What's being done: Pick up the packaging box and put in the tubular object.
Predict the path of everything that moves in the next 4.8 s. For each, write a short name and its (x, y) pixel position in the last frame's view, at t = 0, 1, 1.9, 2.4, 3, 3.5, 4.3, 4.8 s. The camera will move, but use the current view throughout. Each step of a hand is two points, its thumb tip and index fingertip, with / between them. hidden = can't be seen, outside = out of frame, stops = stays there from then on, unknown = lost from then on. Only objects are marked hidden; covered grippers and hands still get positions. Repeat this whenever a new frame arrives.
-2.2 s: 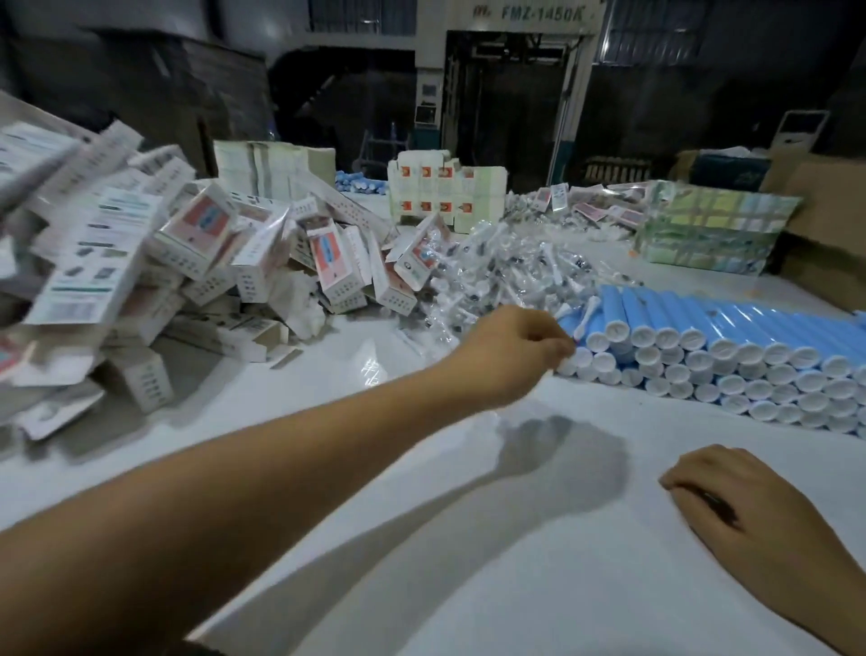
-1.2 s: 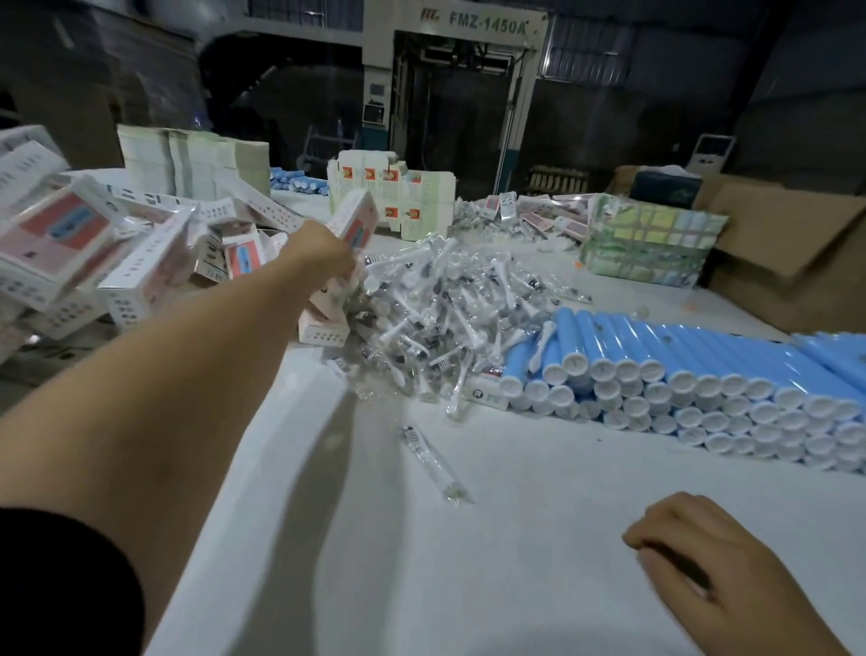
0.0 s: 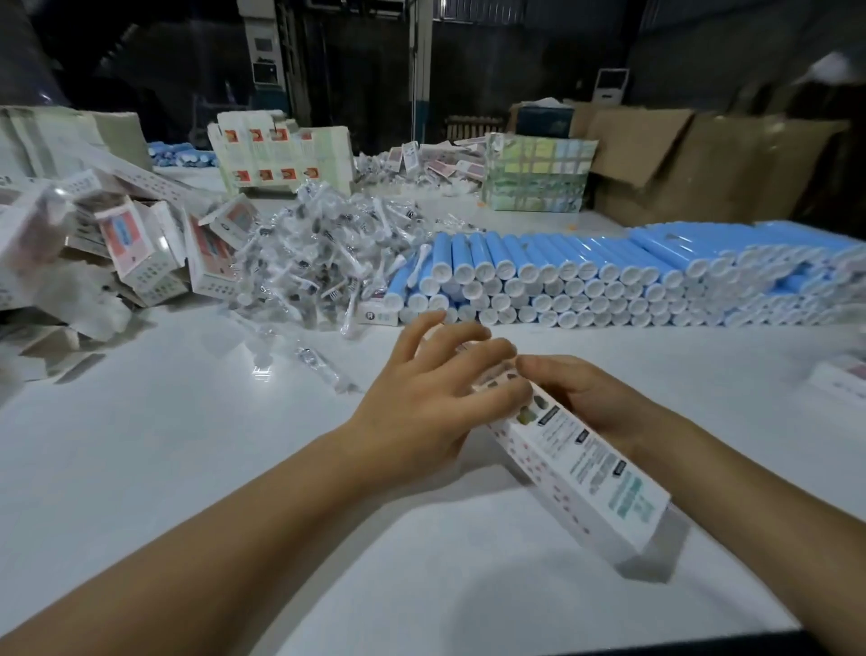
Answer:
white and pink toothbrush box: (562, 453) (437, 377) (439, 384) (426, 369) (406, 377) (394, 403) (395, 383) (416, 381)
wrapped white brush head: (325, 368) (325, 368) (325, 368) (325, 368) (325, 368) (325, 368) (556, 318) hidden
left hand: (483, 384)/(518, 375) (477, 390)/(473, 309) (487, 406)/(457, 355) (473, 378)/(440, 334) (480, 379)/(447, 304) (471, 405)/(460, 352) (469, 381)/(445, 309) (488, 385)/(460, 306)
right hand: (505, 363)/(471, 388) (513, 366)/(495, 367) (646, 240)/(648, 246) (626, 207)/(721, 113) (561, 323)/(541, 323) (307, 328)/(307, 324) (582, 295)/(581, 296) (505, 322)/(492, 321)

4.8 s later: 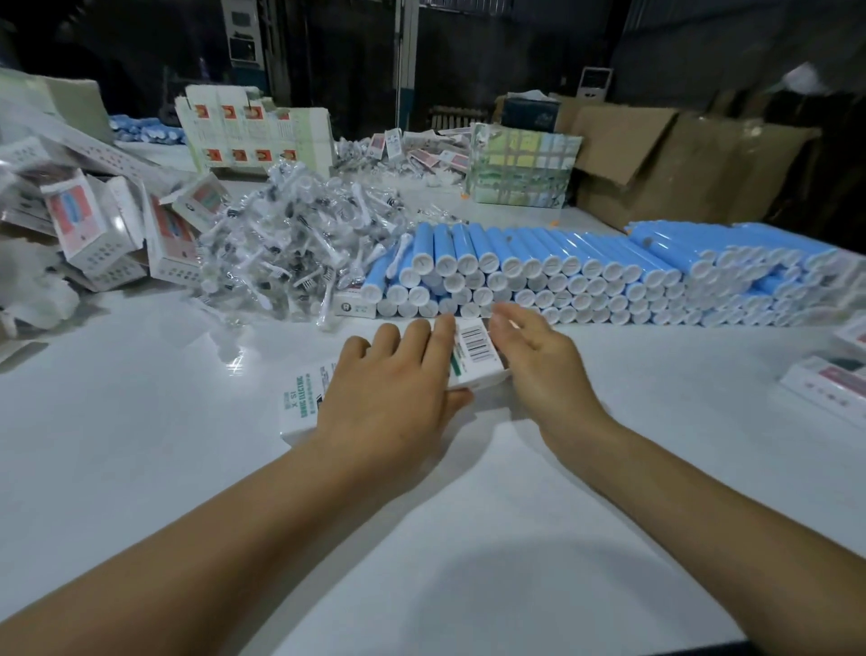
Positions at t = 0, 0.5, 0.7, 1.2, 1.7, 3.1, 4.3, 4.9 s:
white and pink toothbrush box: (392, 379) (372, 368) (375, 371) (389, 380) (406, 374) (407, 378) (363, 316) (407, 332)
left hand: (469, 383)/(442, 299) (442, 370)/(411, 300) (445, 376)/(416, 303) (457, 386)/(432, 309) (474, 380)/(441, 301) (461, 393)/(441, 315) (333, 236)/(363, 247) (397, 362)/(412, 328)
right hand: (488, 317)/(475, 315) (499, 332)/(486, 317) (494, 343)/(502, 302) (476, 348)/(465, 329) (497, 315)/(462, 312) (503, 351)/(496, 306) (457, 356)/(455, 303) (445, 369)/(437, 310)

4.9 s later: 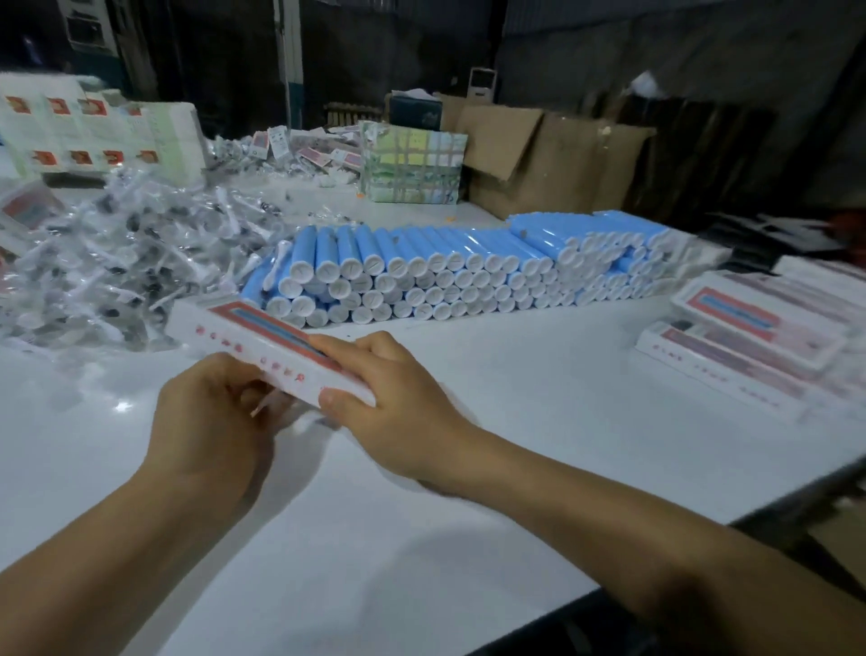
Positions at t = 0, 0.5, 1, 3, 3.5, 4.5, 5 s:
white and pink toothbrush box: (271, 352) (681, 316) (741, 332) hidden hidden (659, 314) (659, 314)
white and pink toothbrush box: hidden hidden hidden hidden (259, 282) (313, 406) (303, 411)
right hand: (319, 385)/(306, 323) (680, 328)/(691, 304) (739, 329)/(748, 314) unknown

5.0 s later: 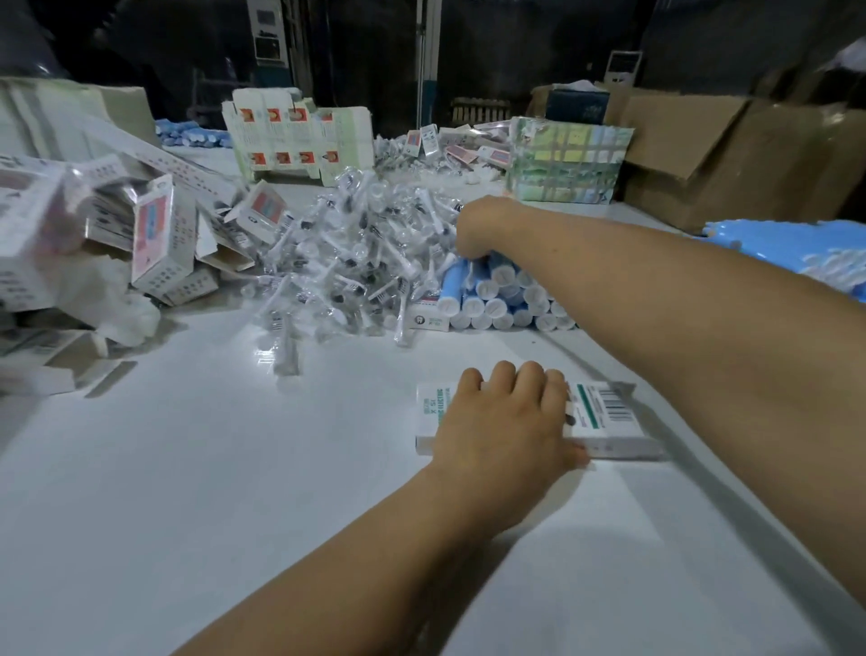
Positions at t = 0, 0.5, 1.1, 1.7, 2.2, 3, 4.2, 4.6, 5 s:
white and pink toothbrush box: (530, 419) (530, 414) (520, 394) (509, 403) (514, 411) (511, 393) (503, 386) (501, 390) (505, 399)
blue electric toothbrush handle: hidden (527, 189) (666, 345) hidden hidden hidden hidden hidden hidden
wrapped white brush head: (403, 315) (403, 315) (403, 315) (403, 315) (479, 325) (629, 344) hidden hidden hidden
left hand: (592, 438)/(549, 365) (587, 431)/(547, 355) (583, 412)/(526, 340) (560, 423)/(520, 352) (562, 420)/(521, 361) (570, 406)/(521, 334) (554, 392)/(493, 327) (557, 407)/(495, 343) (563, 421)/(508, 358)
right hand: (474, 253)/(480, 256) (520, 212)/(555, 131) (676, 335)/(710, 309) (547, 304)/(530, 314) (398, 319)/(390, 321) (663, 327)/(675, 319) (622, 360)/(610, 374) (601, 373)/(609, 322) (596, 370)/(588, 373)

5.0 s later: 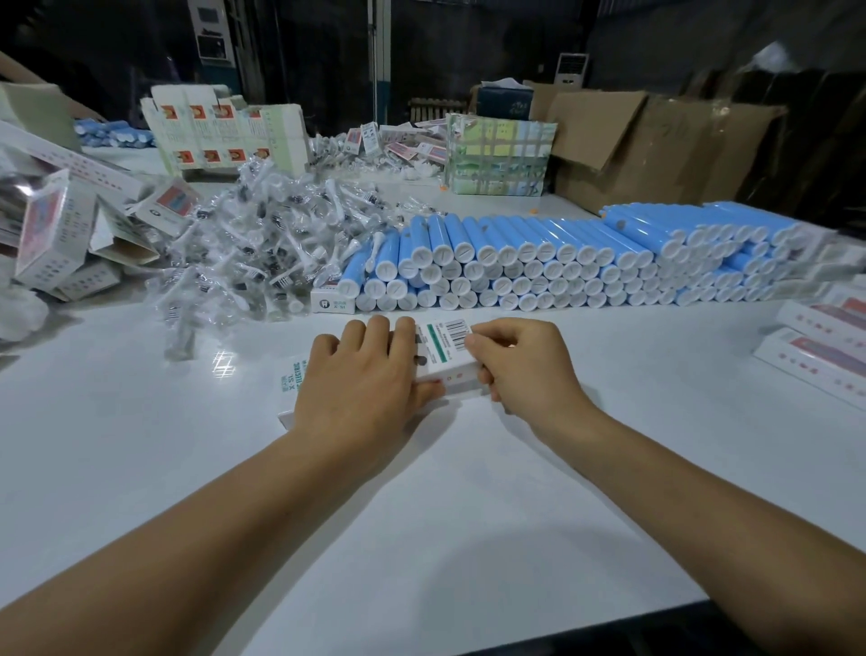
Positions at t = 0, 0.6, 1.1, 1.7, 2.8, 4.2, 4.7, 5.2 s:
white and pink toothbrush box: (386, 368) (378, 356) (395, 370) (394, 371) (380, 368) (399, 315) outside outside
left hand: (436, 383)/(392, 331) (437, 361)/(393, 297) (449, 401)/(405, 334) (445, 395)/(400, 335) (450, 378)/(405, 317) (420, 368)/(431, 343) unknown
right hand: (469, 336)/(459, 339) (522, 293)/(530, 278) (472, 338)/(454, 339) (480, 322)/(446, 330) (470, 333)/(478, 294) (424, 355)/(417, 300) (820, 345)/(834, 321) (811, 313)/(812, 297)

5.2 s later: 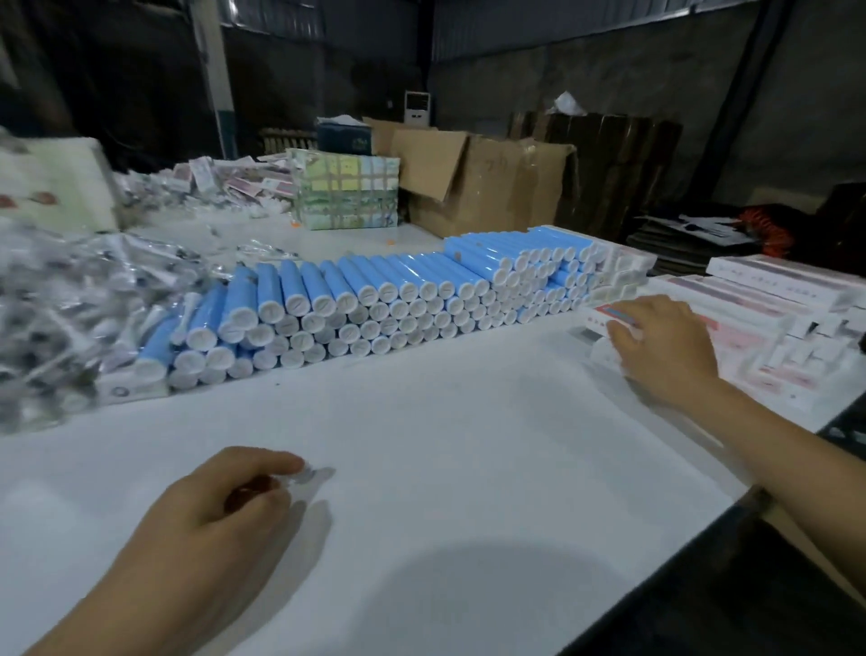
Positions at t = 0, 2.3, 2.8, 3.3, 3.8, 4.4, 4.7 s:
white and pink toothbrush box: (656, 335) hidden (613, 332) stops
white and pink toothbrush box: hidden (99, 439) (293, 475) (226, 483) (230, 482) (210, 462) (244, 455)
blue electric toothbrush handle: hidden hidden hidden hidden hidden (421, 349) (371, 355)
left hand: (283, 500)/(309, 466) (101, 395)/(119, 395) (318, 525)/(279, 424) (277, 479)/(254, 400) (285, 476)/(263, 403) (266, 463)/(232, 397) (300, 450)/(269, 384)
right hand: (614, 323)/(614, 308) (331, 391)/(309, 380) (343, 389)/(319, 407) (218, 270)/(223, 279) (237, 304)/(245, 292) (439, 339)/(470, 299) (374, 383)/(370, 340)

